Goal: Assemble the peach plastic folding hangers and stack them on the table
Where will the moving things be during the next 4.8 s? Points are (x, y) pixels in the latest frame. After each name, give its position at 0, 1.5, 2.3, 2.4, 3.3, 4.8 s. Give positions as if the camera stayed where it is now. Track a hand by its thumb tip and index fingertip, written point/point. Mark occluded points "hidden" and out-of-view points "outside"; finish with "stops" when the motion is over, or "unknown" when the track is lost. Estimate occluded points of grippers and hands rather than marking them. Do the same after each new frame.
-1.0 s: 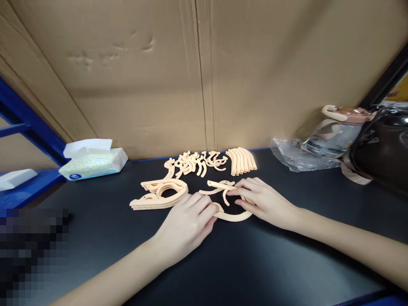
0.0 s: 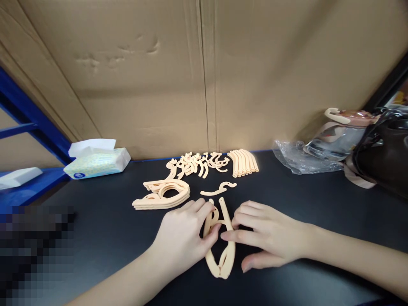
peach folding hanger: (220, 240) (215, 220) (215, 218) (215, 218) (212, 212) (209, 212)
small curved peach hanger clip: (220, 189) (236, 192) (249, 216) (248, 215) hidden hidden
left hand: (213, 222)/(212, 215) (208, 219)/(217, 210) (212, 217)/(216, 205) (213, 216)/(216, 204) (223, 227)/(220, 230) (220, 225)/(216, 230)
right hand: (242, 274)/(224, 239) (243, 215)/(237, 217) (239, 215)/(243, 210) (239, 218)/(247, 214) (243, 203)/(249, 211) unknown

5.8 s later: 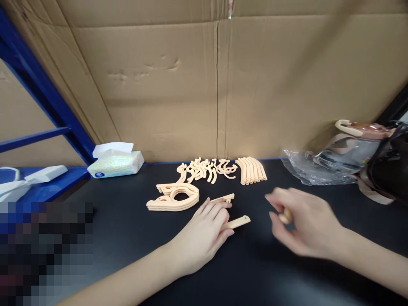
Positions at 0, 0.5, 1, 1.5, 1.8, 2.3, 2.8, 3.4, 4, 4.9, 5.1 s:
peach folding hanger: (221, 217) (222, 214) (223, 214) (223, 214) (224, 214) (226, 215) (226, 214) (228, 215) (229, 217) (225, 229) (226, 229)
small curved peach hanger clip: hidden (261, 204) (255, 210) (257, 213) (256, 213) (256, 215) (256, 215) (254, 217) (255, 221) (284, 207) (244, 216)
left hand: (230, 231)/(227, 235) (232, 229)/(228, 233) (232, 229)/(228, 232) (231, 228)/(228, 231) (233, 229)/(230, 231) (233, 230)/(233, 231) (233, 230)/(232, 231) (235, 230)/(232, 234) (235, 232)/(234, 235) (242, 247)/(234, 217) (243, 247)/(234, 214)

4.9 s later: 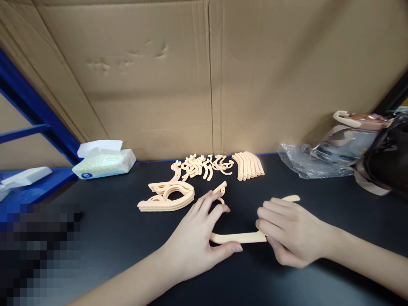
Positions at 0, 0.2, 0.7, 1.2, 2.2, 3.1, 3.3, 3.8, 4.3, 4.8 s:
peach folding hanger: (220, 229) (221, 229) (222, 232) (222, 234) (224, 231) (231, 227) (234, 224) (240, 223) (240, 220) (236, 213)
small curved peach hanger clip: (282, 203) (240, 214) (242, 221) (240, 229) hidden hidden hidden hidden hidden hidden
left hand: (238, 248)/(230, 216) (239, 248)/(230, 213) (242, 257)/(225, 203) (244, 260)/(223, 197) (241, 255)/(226, 201) (211, 223)/(238, 212) (213, 227)/(239, 213) (214, 223)/(235, 207) (227, 233)/(233, 204) (232, 244)/(232, 201)
right hand: (269, 234)/(268, 238) (267, 231)/(254, 235) (271, 240)/(255, 250) (259, 271)/(250, 259) (261, 250)/(237, 250) (255, 223)/(236, 218) (254, 212)/(240, 202) (254, 205)/(246, 205) (251, 231)/(237, 193) (252, 233)/(236, 194)

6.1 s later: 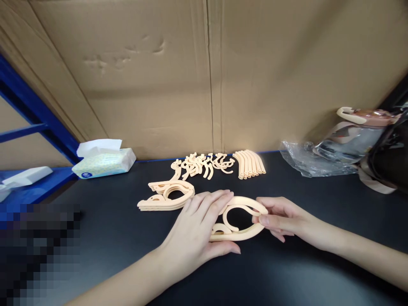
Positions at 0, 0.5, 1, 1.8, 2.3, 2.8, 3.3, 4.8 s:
peach folding hanger: (233, 218) (233, 221) (232, 221) (233, 223) (233, 222) (232, 224) (231, 225) (171, 190)
left hand: (238, 250)/(232, 196) (232, 236)/(231, 201) (238, 248)/(231, 196) (242, 257)/(230, 196) (223, 223)/(229, 195) (236, 247)/(228, 195) (227, 244)/(230, 196) (173, 205)/(179, 178)
right hand: (255, 219)/(262, 226) (251, 226)/(270, 236) (254, 216)/(252, 227) (255, 220)/(253, 229) (254, 218)/(252, 227) (253, 223)/(250, 230) (265, 204)/(248, 220) (255, 210)/(249, 215)

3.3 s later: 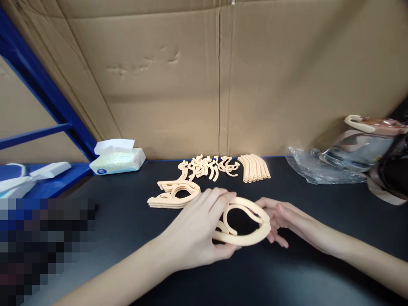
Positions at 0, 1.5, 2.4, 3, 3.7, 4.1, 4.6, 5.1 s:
peach folding hanger: (237, 222) (180, 188) (179, 188) (177, 189) (166, 186) stops
stack of folded peach hangers: (174, 196) (174, 196) (174, 196) (176, 196) (166, 194) stops
left hand: (232, 240)/(236, 196) (182, 201)/(188, 177) (169, 208)/(180, 172) (155, 197)/(172, 166) (143, 195)/(161, 166) (139, 197)/(157, 162) (179, 167)/(181, 150) (230, 233)/(236, 206)
right hand: (270, 204)/(253, 220) (259, 211)/(254, 216) (260, 212)/(254, 217) (260, 213)/(255, 218) (260, 213)/(255, 218) (260, 214)/(254, 219) (258, 212)/(254, 217) (261, 198)/(255, 202)

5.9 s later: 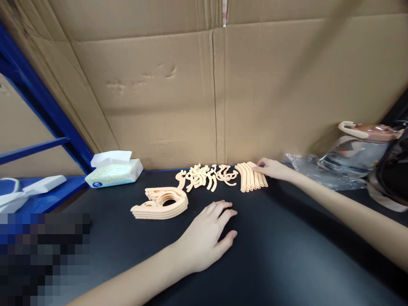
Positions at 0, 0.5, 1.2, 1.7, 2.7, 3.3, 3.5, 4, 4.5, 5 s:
pair of curved peach hanger arms: (261, 173) (262, 174) (226, 215) (223, 208) (234, 210) stops
peach plastic hanger hook: hidden hidden hidden hidden hidden (222, 172) (221, 165) (222, 254) (215, 248) (208, 247)
left hand: (234, 233)/(239, 217) (233, 236)/(238, 218) (224, 219)/(219, 216) (215, 211)/(217, 204) (213, 210)/(215, 208) (213, 210)/(215, 208) (213, 210)/(214, 209) (204, 208)/(215, 207) (202, 208)/(215, 207) (203, 211)/(215, 206)
right hand: (252, 167)/(258, 167) (256, 167)/(260, 168) (235, 219)/(236, 215) (229, 210)/(228, 208) (228, 178)/(229, 178) (224, 172)/(225, 177) (225, 171)/(225, 174) (232, 276)/(235, 279) (224, 267)/(228, 270) (215, 272)/(220, 263)

